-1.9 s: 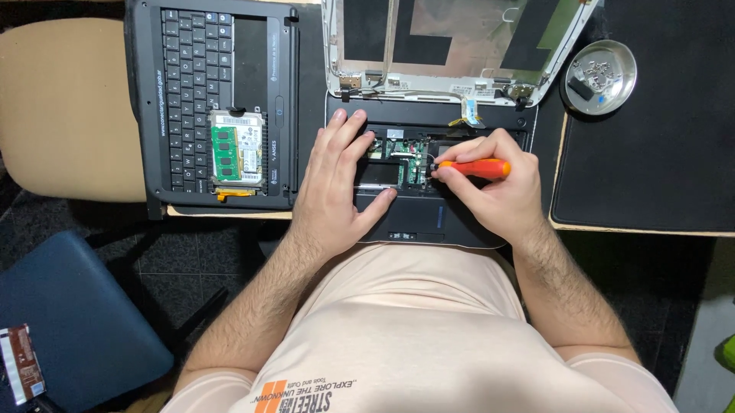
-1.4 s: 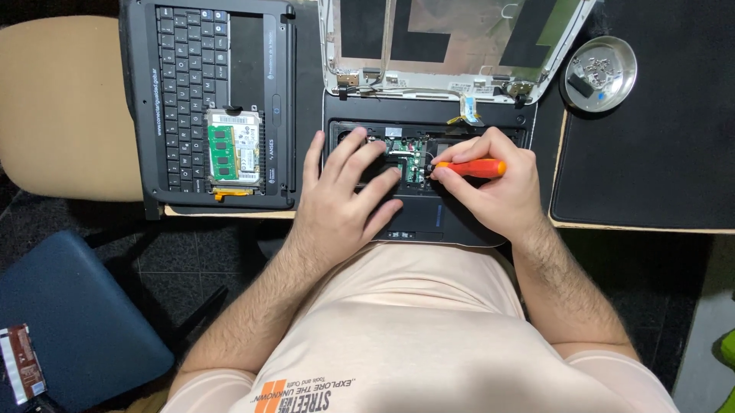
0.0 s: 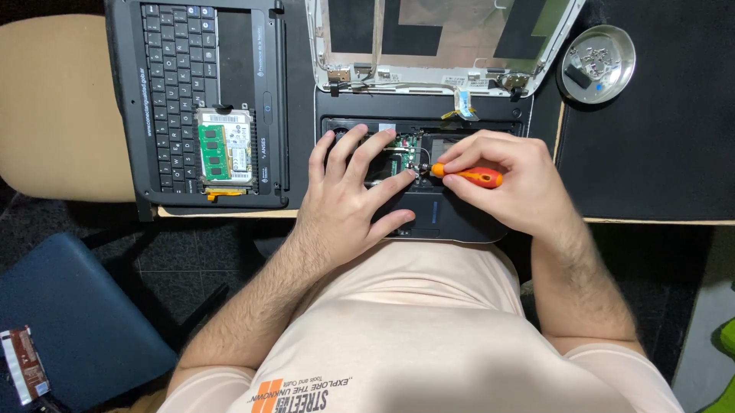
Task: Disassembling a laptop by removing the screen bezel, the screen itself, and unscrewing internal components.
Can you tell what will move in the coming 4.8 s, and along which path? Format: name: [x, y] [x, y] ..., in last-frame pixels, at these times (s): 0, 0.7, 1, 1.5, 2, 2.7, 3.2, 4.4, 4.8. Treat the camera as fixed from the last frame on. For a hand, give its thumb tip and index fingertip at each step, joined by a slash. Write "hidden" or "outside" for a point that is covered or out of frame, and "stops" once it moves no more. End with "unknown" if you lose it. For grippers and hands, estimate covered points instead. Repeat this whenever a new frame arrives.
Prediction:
orange screwdriver: [462, 174] [455, 165] [457, 170] [573, 148] [572, 137] [542, 163] [534, 210] [530, 254] [530, 261]
black palm rest cover: [418, 179] [420, 177] [422, 177] [421, 167] [424, 167] [416, 143] [410, 139] stops
open white laptop chassis: [423, 103] [423, 102] [425, 102] [429, 100] [430, 97] [423, 69] stops
left hand: [416, 215]/[408, 176] [417, 214]/[409, 176] [417, 213]/[409, 176] [368, 198]/[350, 209] [364, 239]/[343, 207] [360, 211]/[345, 171] [372, 207]/[356, 174] [389, 208]/[367, 157] [389, 209]/[364, 156]
right hand: [447, 179]/[445, 170] [439, 164]/[438, 157] [441, 167]/[440, 162] [570, 148]/[572, 135] [582, 141]/[578, 122] [531, 159]/[532, 141] [522, 210]/[545, 189] [511, 251]/[523, 243] [512, 263]/[522, 255]

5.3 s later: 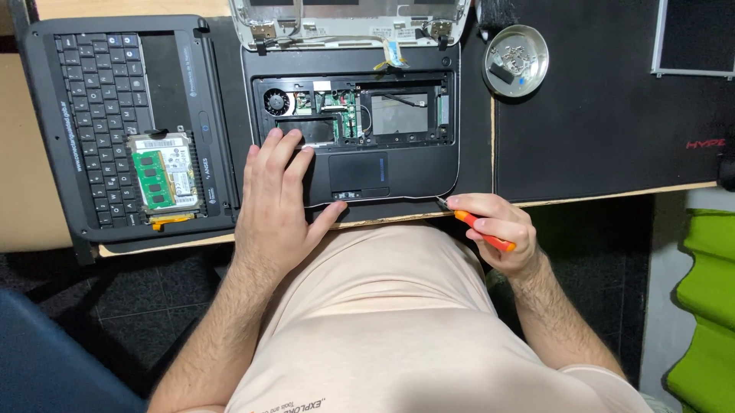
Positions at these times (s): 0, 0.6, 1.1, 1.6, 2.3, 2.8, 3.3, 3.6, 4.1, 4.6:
orange screwdriver: [477, 226] [461, 220] [455, 234] [460, 232] [253, 143] [249, 175] [194, 128] [204, 92] [219, 81] [225, 71]
black palm rest cover: [351, 124] [351, 124] [352, 125] [350, 127] [325, 137] [331, 134] [333, 131] [335, 131] [331, 133] [329, 133]
left hand: [345, 199]/[311, 148] [344, 199]/[311, 147] [336, 200]/[312, 149] [314, 209]/[279, 176] [276, 219]/[242, 198] [284, 219]/[244, 188] [286, 208]/[242, 184] stops
right hand: [467, 235]/[473, 222] [441, 219]/[445, 212] [440, 231]/[428, 224] [433, 236]/[451, 217] [242, 158]/[239, 138] [247, 187]/[236, 175] [207, 157]/[208, 131] [205, 118]/[212, 101] [220, 96]/[207, 87] [225, 89]/[220, 83]

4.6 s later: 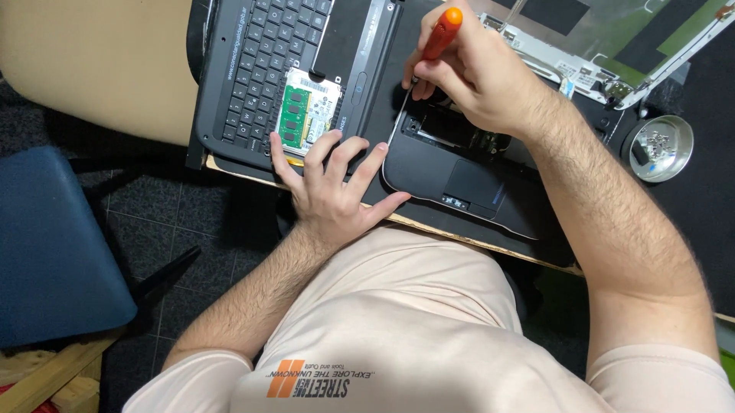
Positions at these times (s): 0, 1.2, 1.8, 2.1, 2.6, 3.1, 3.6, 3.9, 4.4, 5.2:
orange screwdriver: [436, 44] [419, 64] [380, 34] [526, 71] [512, 181] [507, 196] [562, 184] [577, 185] [566, 250] [521, 41]
black palm rest cover: [496, 140] [495, 140] [493, 139] [498, 137] [486, 138] [485, 151] [499, 154] [511, 156] [510, 181] outside
left hand: [413, 191]/[383, 148] [412, 189]/[383, 147] [415, 198]/[384, 140] [418, 199]/[384, 142] [421, 195]/[386, 138] [416, 206]/[371, 185] [407, 200]/[391, 182] [401, 191]/[407, 193] [402, 211]/[411, 213] outside
right hand: [424, 59]/[427, 52] [413, 80]/[411, 75] [380, 64]/[393, 48] [523, 99]/[518, 101] [494, 221]/[530, 180] [494, 233]/[521, 192] [523, 232]/[558, 187] [529, 237]/[568, 185] [520, 270]/[567, 243] [443, 85]/[486, 65]

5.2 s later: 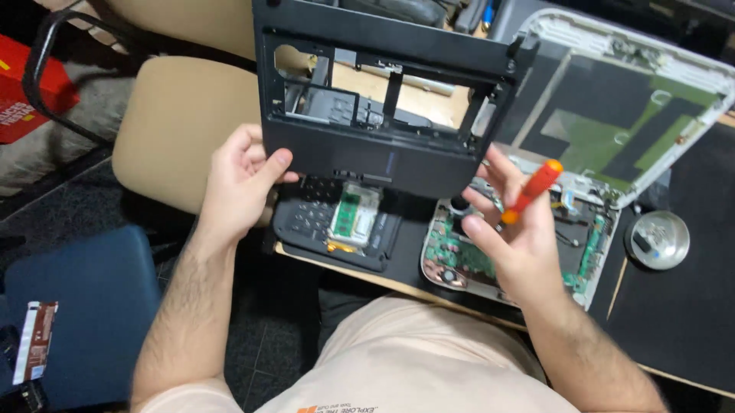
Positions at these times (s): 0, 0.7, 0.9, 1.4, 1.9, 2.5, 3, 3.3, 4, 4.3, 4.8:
orange screwdriver: [528, 195] [464, 93] [462, 96] [475, 157] [668, 279] [660, 286] [669, 293] [712, 308] [624, 313] [618, 331] [619, 322]
black palm rest cover: [382, 101] [404, 28] [402, 31] [380, 64] stops
open white laptop chassis: [546, 201] [546, 201] [546, 201] [546, 201] [546, 201] [551, 189] [568, 218] [583, 227] [617, 233] stops
left hand: [289, 153]/[280, 145] [308, 57]/[310, 36] [313, 56]/[314, 34] [305, 73]/[290, 32] [473, 262]/[473, 244] [493, 257]/[487, 222] [499, 269]/[486, 230] [503, 274]/[484, 235] [505, 279]/[503, 263] [551, 308]/[562, 302] [555, 295]/[561, 291]
right hand: [472, 220]/[503, 206] [417, 109]/[479, 61] [421, 110]/[477, 67] [444, 164]/[438, 172] [648, 271]/[629, 289] [616, 268]/[639, 293] [652, 280]/[632, 294] [718, 301]/[672, 294] [602, 309]/[648, 298] [592, 323]/[630, 337] [608, 315]/[608, 308]

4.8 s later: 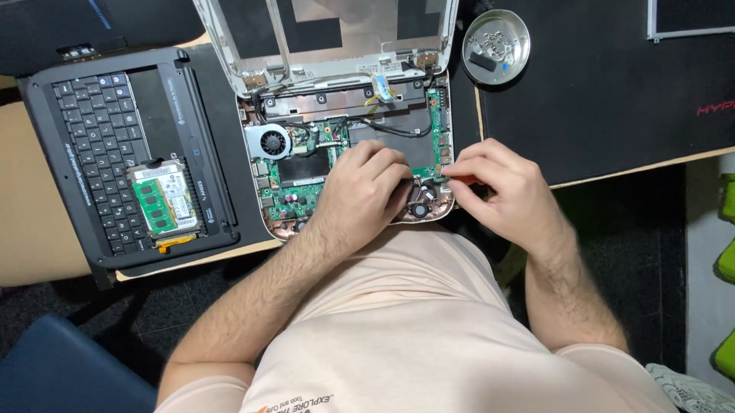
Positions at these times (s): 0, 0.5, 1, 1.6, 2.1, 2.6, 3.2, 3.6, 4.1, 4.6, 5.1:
orange screwdriver: [462, 179] [443, 183] [447, 185] [452, 187] [452, 186] [452, 185] hidden hidden hidden hidden hidden
left hand: [407, 181]/[406, 176] [404, 180]/[401, 180] [402, 181]/[401, 181] [404, 182]/[401, 182] [404, 181]/[401, 183] [405, 181]/[402, 183] [397, 189]/[392, 188] [395, 182]/[398, 174] [408, 173]/[407, 172] [414, 173]/[406, 171] [410, 175]/[404, 178]
right hand: [451, 177]/[445, 171] [430, 175]/[434, 176] [423, 177]/[434, 180] [424, 176]/[429, 177] [424, 177]/[432, 179] [424, 177]/[431, 178] [430, 175]/[437, 176] [436, 170]/[443, 171] [435, 169]/[440, 169] stops

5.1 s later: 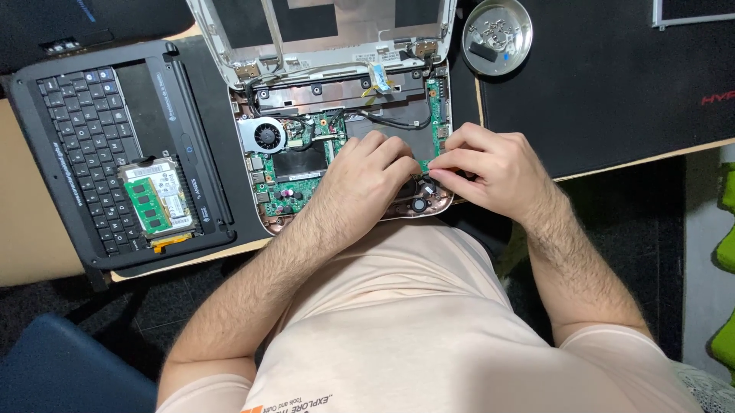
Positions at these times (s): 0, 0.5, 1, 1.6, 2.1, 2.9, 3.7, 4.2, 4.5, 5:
orange screwdriver: hidden [468, 172] [468, 172] [467, 172] [454, 172] [481, 165] hidden hidden hidden [469, 170]
left hand: [411, 169]/[405, 172] [410, 168]/[403, 168] [398, 170]/[389, 179] [400, 180]/[400, 172] [403, 176]/[406, 165] [407, 177]/[407, 166] [418, 176]/[420, 172] [417, 176]/[420, 172] [419, 174]/[422, 172] [347, 181]/[362, 166]
right hand: [434, 166]/[437, 166] [435, 164]/[436, 165] [435, 163]/[438, 164] [450, 166]/[439, 158] [437, 173]/[460, 150] [462, 161]/[494, 157] [458, 169]/[460, 170] [457, 169]/[457, 172] [460, 167]/[457, 171] [464, 168]/[455, 161]

